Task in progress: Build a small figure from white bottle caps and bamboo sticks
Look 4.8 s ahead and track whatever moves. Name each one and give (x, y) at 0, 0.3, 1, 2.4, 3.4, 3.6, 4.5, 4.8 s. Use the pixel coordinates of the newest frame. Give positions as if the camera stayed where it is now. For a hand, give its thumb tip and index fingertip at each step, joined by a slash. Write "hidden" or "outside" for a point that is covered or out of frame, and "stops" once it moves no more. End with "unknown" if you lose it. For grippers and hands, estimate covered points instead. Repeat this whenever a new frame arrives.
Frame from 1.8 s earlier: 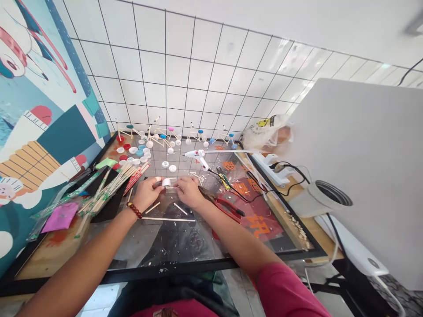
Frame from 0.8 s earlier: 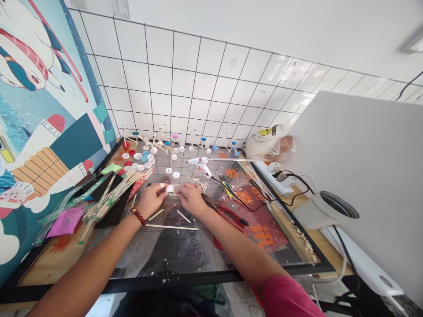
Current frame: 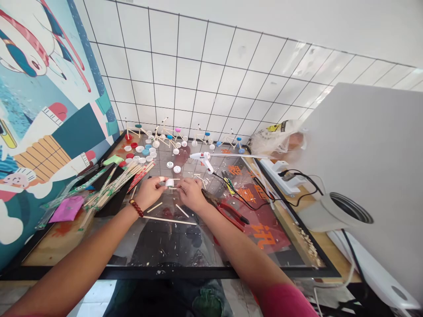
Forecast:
right hand: (179, 189)/(176, 190) (180, 190)/(176, 187) (178, 192)/(176, 187) (180, 189)/(177, 191) (184, 193)/(178, 186) (185, 192)/(181, 181) (190, 189)/(184, 178) (187, 189)/(181, 181)

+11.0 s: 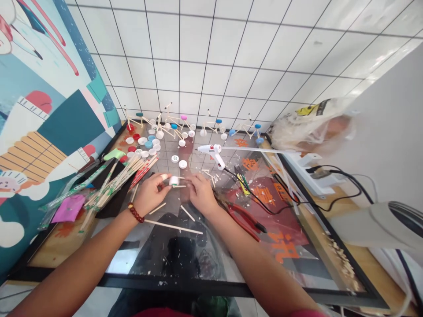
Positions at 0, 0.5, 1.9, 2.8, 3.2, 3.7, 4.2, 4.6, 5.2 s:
left hand: (170, 186)/(173, 178) (170, 185)/(173, 180) (171, 186)/(174, 180) (166, 182)/(168, 172) (147, 171)/(144, 182) (143, 169)/(142, 156) (233, 194)/(243, 179) (161, 207)/(158, 211) (172, 202)/(177, 191)
right hand: (191, 185)/(183, 181) (194, 189)/(185, 179) (189, 190)/(185, 188) (196, 180)/(191, 177) (199, 180)/(202, 181) (267, 161)/(265, 177) (263, 164)/(251, 171) (200, 228)/(200, 227) (195, 211)/(195, 214)

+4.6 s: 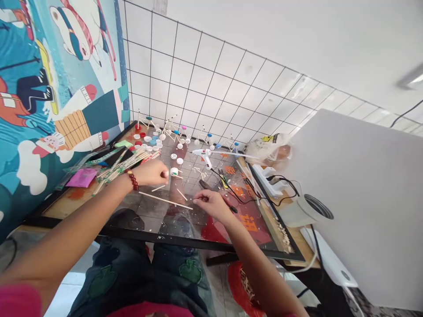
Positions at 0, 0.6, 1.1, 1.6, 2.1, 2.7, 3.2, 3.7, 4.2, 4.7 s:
short bamboo stick: (182, 195) (186, 188) (186, 185) (189, 186) (190, 193) (182, 191) (181, 190) (179, 193) stops
red-handled pliers: (213, 194) (213, 194) (213, 194) (213, 194) (213, 194) (214, 195) (201, 194) (196, 197) stops
left hand: (167, 182)/(164, 185) (178, 176)/(182, 170) (184, 179)/(182, 180) (186, 189)/(185, 189) (189, 198)/(186, 205) (189, 187)/(188, 190) (187, 184)/(188, 189) (188, 187)/(184, 194) (188, 190)/(183, 198) (188, 190)/(185, 196)
right hand: (194, 201)/(193, 202) (191, 189)/(190, 193) (187, 190)/(190, 182) (196, 184)/(194, 187) (194, 184)/(196, 197) (219, 204)/(221, 208) (203, 207)/(198, 203) (199, 211)/(195, 206) (196, 212)/(202, 217) (197, 214)/(202, 219)

